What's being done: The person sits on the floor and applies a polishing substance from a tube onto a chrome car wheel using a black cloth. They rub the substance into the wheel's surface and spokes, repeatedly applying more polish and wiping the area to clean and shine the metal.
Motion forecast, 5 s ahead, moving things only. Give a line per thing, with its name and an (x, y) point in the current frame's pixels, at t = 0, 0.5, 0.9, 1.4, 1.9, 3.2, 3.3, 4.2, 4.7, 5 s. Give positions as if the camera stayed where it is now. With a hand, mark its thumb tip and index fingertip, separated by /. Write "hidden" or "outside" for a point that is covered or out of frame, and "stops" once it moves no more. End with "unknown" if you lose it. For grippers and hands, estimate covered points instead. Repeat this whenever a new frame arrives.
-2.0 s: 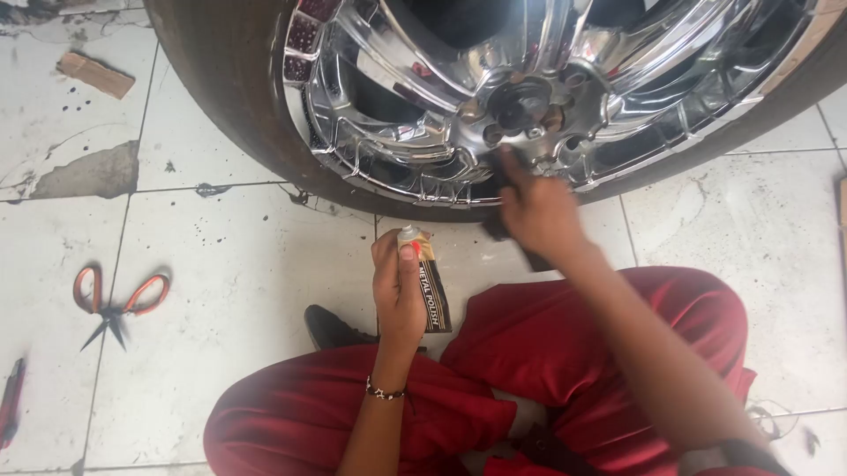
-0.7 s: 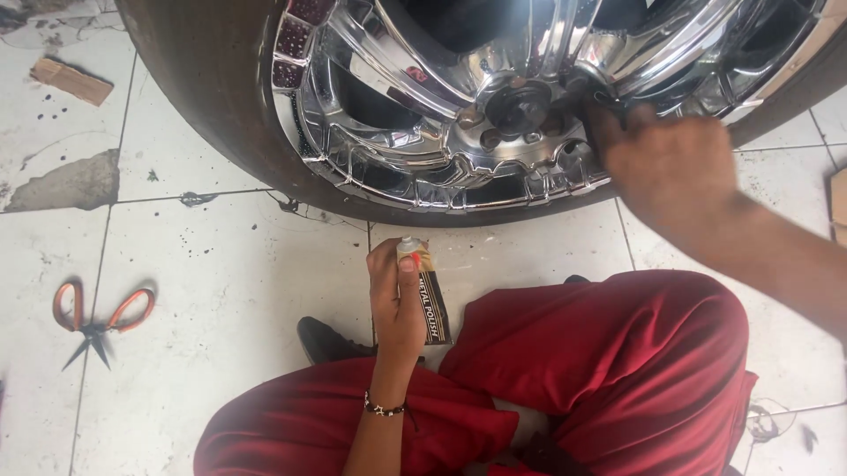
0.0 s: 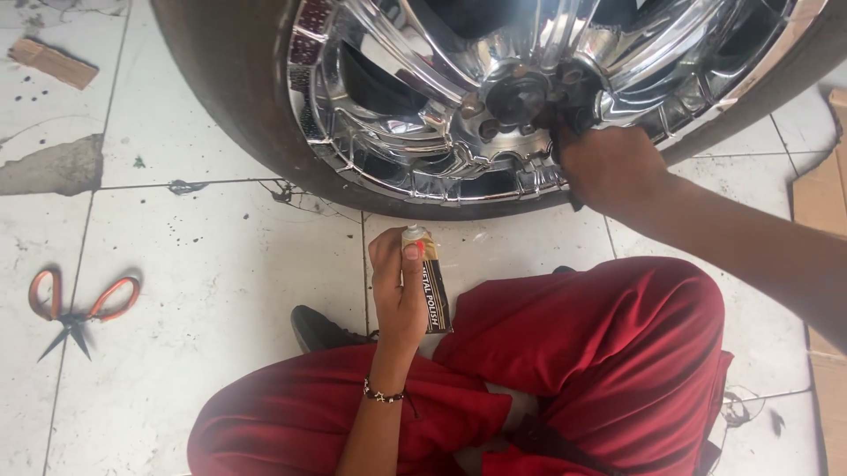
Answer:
metal polish tube: (427, 280) (424, 279) (428, 277) (439, 273) (439, 278) (411, 277) (408, 275) (442, 265) (447, 260) (448, 260)
black cloth: (572, 119) (580, 115) (594, 113) (575, 238) hidden (450, 242) (456, 239) (507, 281) (504, 289) (506, 291)
left hand: (414, 249)/(430, 241) (408, 249)/(426, 240) (412, 247)/(425, 237) (429, 244)/(440, 237) (428, 248)/(436, 241) (387, 246)/(407, 242) (384, 245)/(402, 240) (442, 256)/(447, 261) (448, 257)/(449, 263) (450, 260)/(448, 267)
right hand: (581, 168)/(578, 127) (596, 158)/(574, 121) (600, 185)/(588, 107) (576, 244)/(571, 224) (578, 190)/(587, 174) (444, 208)/(431, 188) (448, 197)/(437, 187) (484, 262)/(481, 256) (481, 275)/(465, 235) (482, 272)/(467, 235)

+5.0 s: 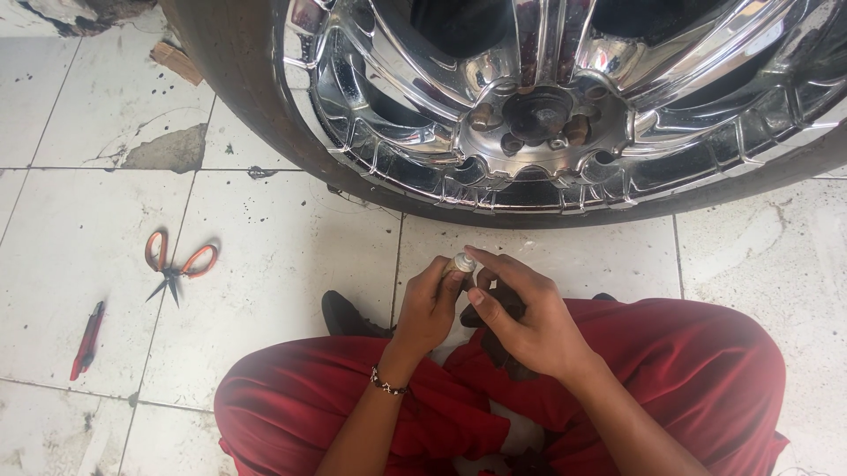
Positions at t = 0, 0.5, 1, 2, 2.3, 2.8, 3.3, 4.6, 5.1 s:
metal polish tube: (461, 271) (460, 269) (461, 269) hidden hidden hidden hidden (427, 309) (431, 308)
black cloth: (500, 317) (498, 321) (495, 330) (420, 254) (417, 252) (435, 238) (426, 240) (432, 249) (423, 251)
left hand: (461, 272)/(462, 277) (459, 271)/(460, 278) (460, 270)/(459, 278) (418, 274)/(416, 249) (417, 273)/(417, 251) (422, 277)/(430, 264) (417, 278)/(423, 263) (410, 273)/(422, 268) (423, 271)/(432, 264)
right hand: (474, 294)/(469, 251) (473, 297)/(471, 251) (476, 293)/(471, 251) (420, 184)/(469, 123) (415, 179)/(467, 123) (467, 149)/(483, 95) (441, 144)/(467, 99) (419, 172)/(498, 106) (426, 173)/(471, 109)

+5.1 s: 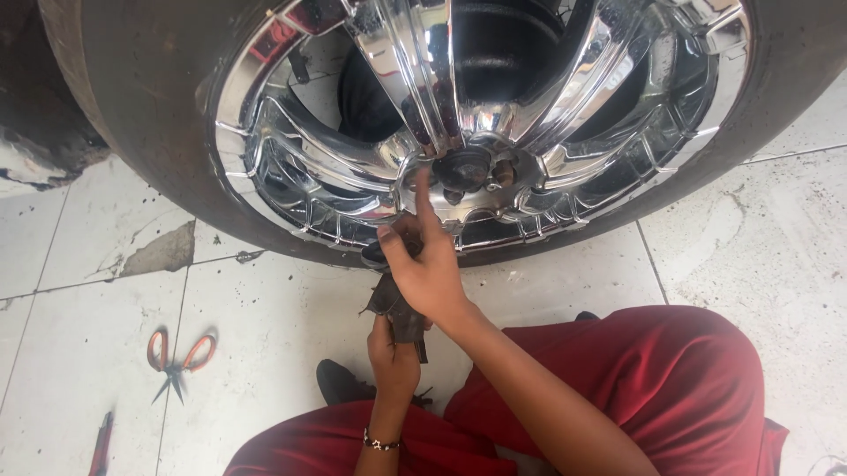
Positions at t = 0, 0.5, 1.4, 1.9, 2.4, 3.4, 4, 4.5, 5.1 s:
metal polish tube: (420, 348) (422, 354) (420, 347) (419, 342) (411, 322) (414, 312) (404, 298) stops
black cloth: (394, 299) (400, 304) (410, 308) (415, 305) (454, 291) (559, 261) (566, 258) (459, 281) (434, 284)
right hand: (386, 229)/(415, 168) (386, 238)/(417, 179) (380, 238)/(417, 164) (382, 239)/(421, 157) (437, 216)/(424, 151) (570, 153)/(466, 137) (567, 159)/(494, 127) (450, 218)/(446, 179) (414, 227)/(423, 177)

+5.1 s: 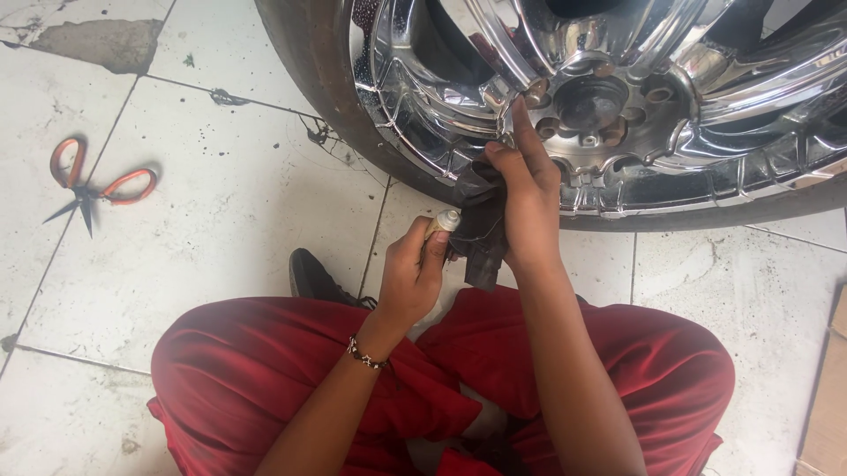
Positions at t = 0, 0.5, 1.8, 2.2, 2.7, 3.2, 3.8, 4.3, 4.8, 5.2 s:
metal polish tube: (442, 226) (444, 233) (445, 237) (445, 238) (446, 245) (433, 247) (415, 240) (399, 247) (382, 253) (407, 268)
black cloth: (480, 222) (529, 221) (666, 219) (694, 205) (653, 217) (632, 203) (628, 197) (638, 183) (525, 228) (522, 211)
left hand: (446, 231)/(449, 237) (445, 232)/(453, 238) (446, 234)/(452, 242) (445, 235)/(454, 243) (446, 238)/(452, 244) (432, 230)/(438, 235) (415, 219)/(412, 225) unknown
right hand: (498, 151)/(515, 104) (577, 147)/(551, 91) (736, 138)/(635, 82) (747, 160)/(635, 67) (720, 130)/(629, 79) (705, 125)/(658, 90) (705, 114)/(686, 108) (717, 130)/(698, 89) (564, 157)/(547, 87) (542, 170)/(540, 165)

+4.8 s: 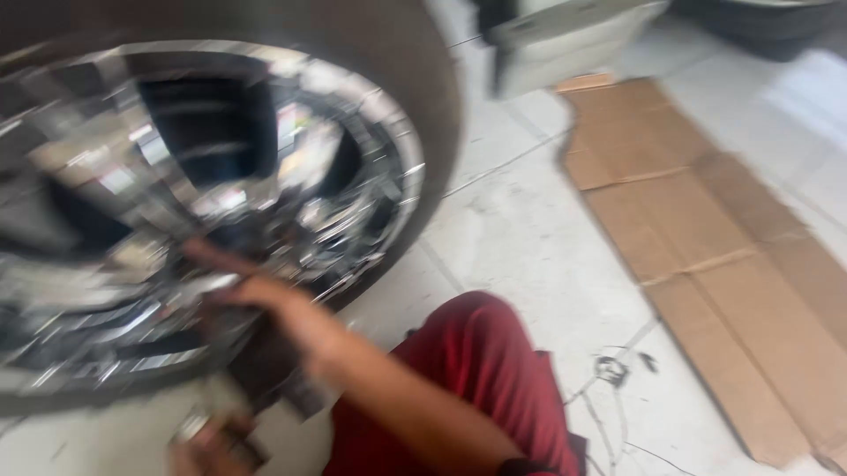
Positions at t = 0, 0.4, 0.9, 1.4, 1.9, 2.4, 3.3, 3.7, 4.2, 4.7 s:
metal polish tube: (218, 442) (229, 446) (219, 444) (215, 446) (219, 445) (227, 440) (233, 435) (234, 434) (226, 444) (223, 443)
black cloth: (265, 357) (282, 328) (236, 304) (231, 291) (220, 311) (216, 327) (196, 338) (191, 337) (188, 336) (196, 344)
left hand: (209, 431)/(231, 422) (202, 443)/(229, 429) (186, 447)/(216, 430) (183, 449)/(214, 432) (186, 449)/(219, 431) (195, 441)/(224, 427) (204, 434)/(231, 421) (205, 435)/(234, 421) (195, 445)/(223, 428) (193, 444)/(223, 427)
right hand: (238, 295)/(195, 254) (265, 292)/(269, 285) (228, 287)/(234, 262) (219, 272)/(226, 252) (203, 306)/(211, 260) (215, 303)/(204, 277) (209, 305)/(198, 283) (201, 312)/(195, 274) (194, 306)/(210, 268) (200, 319)/(214, 273)

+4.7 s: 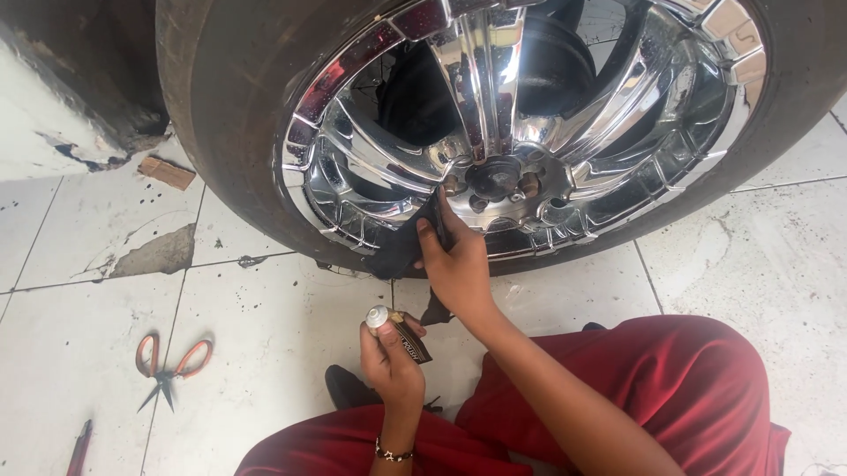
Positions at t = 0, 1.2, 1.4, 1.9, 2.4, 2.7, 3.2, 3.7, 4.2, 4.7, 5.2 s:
black cloth: (408, 245) (410, 258) (397, 257) (414, 259) (416, 246) (442, 247) (421, 234) (426, 228) (407, 243) (413, 240) (420, 239)
right hand: (420, 225)/(438, 190) (422, 243)/(431, 207) (416, 235)/(428, 198) (426, 240)/(436, 204) (435, 210)/(429, 219) (456, 220)/(449, 202) (440, 208)/(439, 191) (449, 205)/(433, 202) (431, 226)/(425, 201) (427, 222)/(412, 203) (443, 213)/(434, 188)

